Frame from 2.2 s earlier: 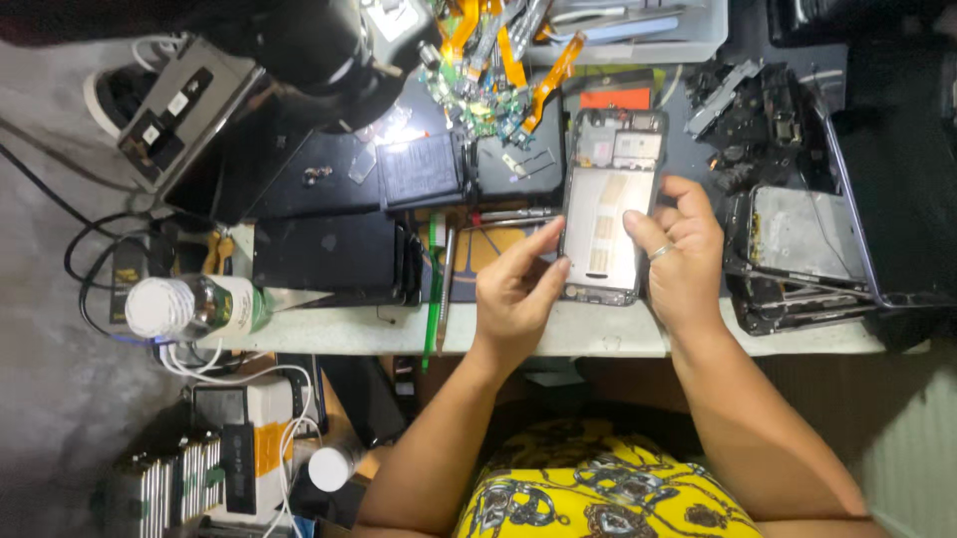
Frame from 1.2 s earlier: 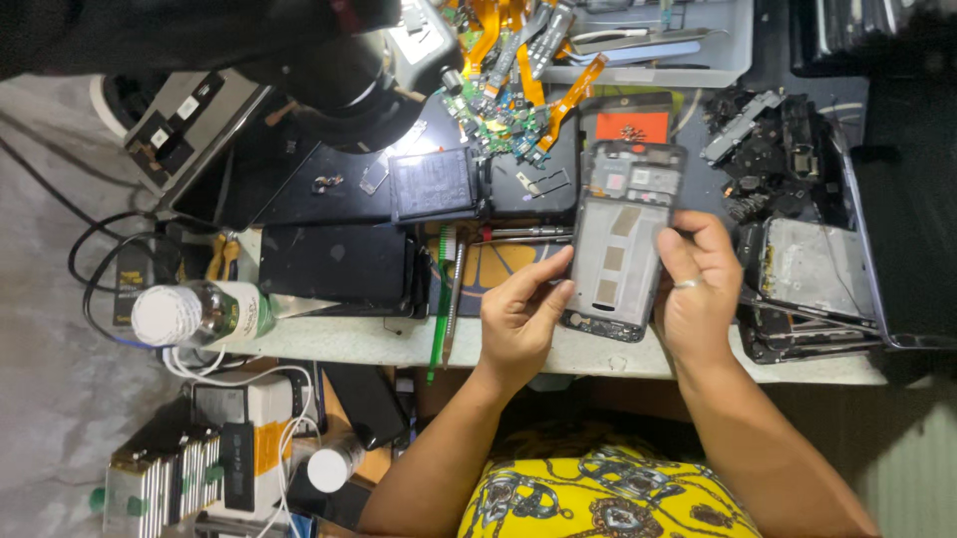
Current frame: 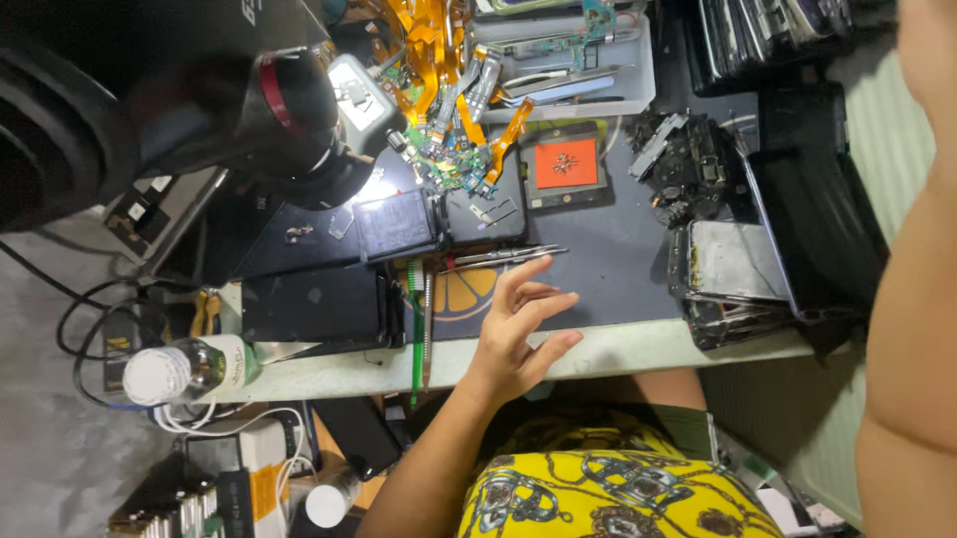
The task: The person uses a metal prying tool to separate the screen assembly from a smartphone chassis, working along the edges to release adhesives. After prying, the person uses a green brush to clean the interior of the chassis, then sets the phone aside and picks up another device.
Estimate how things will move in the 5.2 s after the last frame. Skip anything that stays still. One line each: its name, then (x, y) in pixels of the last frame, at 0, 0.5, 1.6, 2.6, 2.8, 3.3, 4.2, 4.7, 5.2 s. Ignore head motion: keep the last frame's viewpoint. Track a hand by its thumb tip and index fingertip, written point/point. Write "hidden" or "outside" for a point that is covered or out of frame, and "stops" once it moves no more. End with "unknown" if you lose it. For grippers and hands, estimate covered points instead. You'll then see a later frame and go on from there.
black smartphone with lavender edge: (819, 232) (819, 232) (819, 232) (530, 325) (527, 329) (534, 346) (472, 340) (460, 328) (469, 323)
backless phone with white barcode label: hidden hidden hidden (839, 201) (832, 202) (814, 206) (601, 289) (569, 301) (577, 302)
left hand: (578, 334)/(572, 297) (571, 325)/(565, 301) (558, 338)/(557, 320) (522, 318)/(521, 280) (524, 317)/(523, 279) (526, 327)/(529, 295) (434, 310)/(490, 310) (417, 302)/(489, 303) (423, 301)/(492, 302)

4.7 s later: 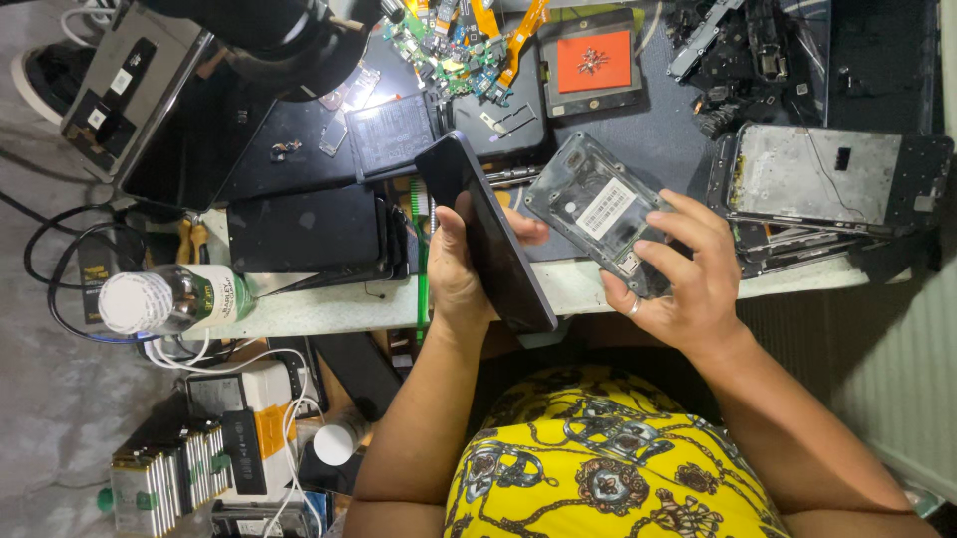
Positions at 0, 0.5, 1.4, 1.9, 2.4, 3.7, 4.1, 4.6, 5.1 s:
black smartphone with lavender edge: (486, 233) (493, 230) (488, 297) (639, 271) (902, 119) (851, 116) stops
backless phone with white barcode label: (610, 215) (621, 214) (586, 223) (586, 223) (590, 223) (570, 225) (568, 221) (571, 225) (579, 218)
left hand: (435, 217)/(516, 221) (442, 215)/(519, 221) (453, 280)/(484, 275) (621, 292)/(619, 248) (578, 289)/(567, 257) (502, 247)/(485, 224) (479, 249)/(459, 218) (480, 254)/(459, 225) (538, 262)/(519, 225)
right hand: (604, 266)/(645, 244) (605, 267)/(682, 238) (616, 321)/(639, 279) (658, 316)/(710, 292) (933, 130)/outside (647, 248)/(664, 213) (601, 262)/(632, 185) (603, 264)/(646, 191) (607, 254)/(647, 189)

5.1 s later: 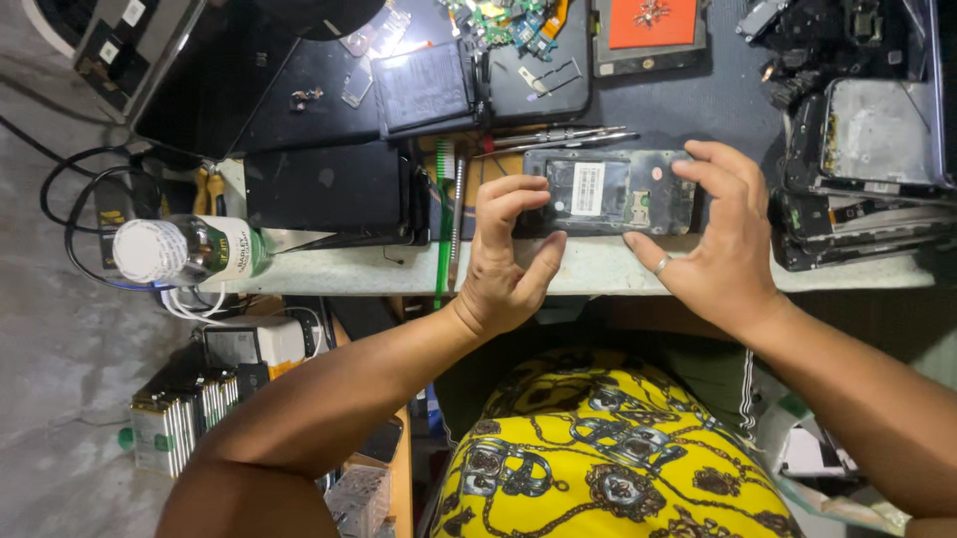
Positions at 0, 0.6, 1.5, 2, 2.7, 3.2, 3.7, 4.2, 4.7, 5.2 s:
backless phone with white barcode label: (609, 191) (591, 205) (594, 202) (594, 202) (602, 203) (602, 211) stops
silver precision screwdriver with red cap: (544, 142) (544, 142) (555, 148) (495, 255) (498, 166) (509, 173) (516, 174) (544, 178) (572, 172) (572, 170)
left hand: (560, 237)/(543, 194) (505, 167)/(509, 138) (523, 166)/(523, 158) (464, 255)/(432, 213) (505, 168)/(476, 152) (515, 173)/(488, 161) (523, 168)/(502, 158) (560, 183)/(520, 168) (582, 177)/(556, 155) (585, 172)/(586, 144)
right hand: (634, 234)/(688, 163) (620, 249)/(675, 165) (603, 142)/(610, 137) (555, 275)/(541, 253) (587, 254)/(596, 195) (592, 260)/(609, 185) (593, 261)/(613, 181) (594, 263)/(620, 176) (596, 263)/(622, 176) (612, 259)/(642, 167)

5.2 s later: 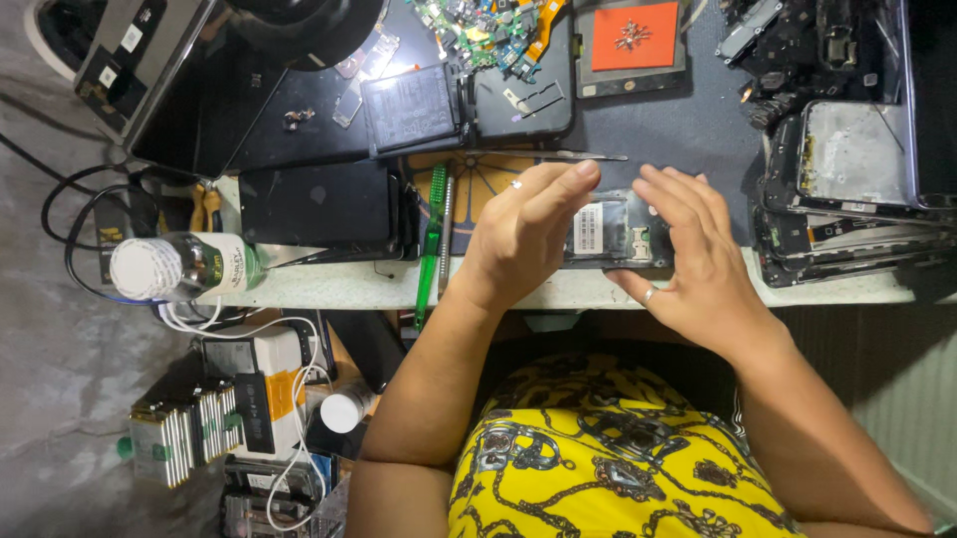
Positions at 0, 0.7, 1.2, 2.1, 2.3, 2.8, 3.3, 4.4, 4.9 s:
backless phone with white barcode label: (604, 230) (610, 228) (607, 220) (604, 220) (608, 220) (606, 219) (605, 218) (608, 219) (599, 209)
silver precision screwdriver with red cap: (571, 187) (571, 185) (504, 231) (536, 210) (537, 217) (500, 246) (509, 242) (556, 238) (594, 247)
left hand: (585, 188)/(584, 163) (599, 194)/(579, 148) (530, 225)/(481, 211) (553, 230)/(538, 209) (546, 230)/(525, 209) (525, 238)/(481, 230) (541, 241)/(489, 226) (578, 239)/(540, 220) (599, 248)/(570, 238)
right hand: (613, 274)/(642, 183) (611, 275)/(650, 180) (608, 269)/(655, 176) (608, 267)/(652, 179) (607, 265)/(651, 178) (609, 266)/(650, 180) (608, 266)/(649, 179) (633, 266)/(653, 180) (620, 261)/(649, 177)

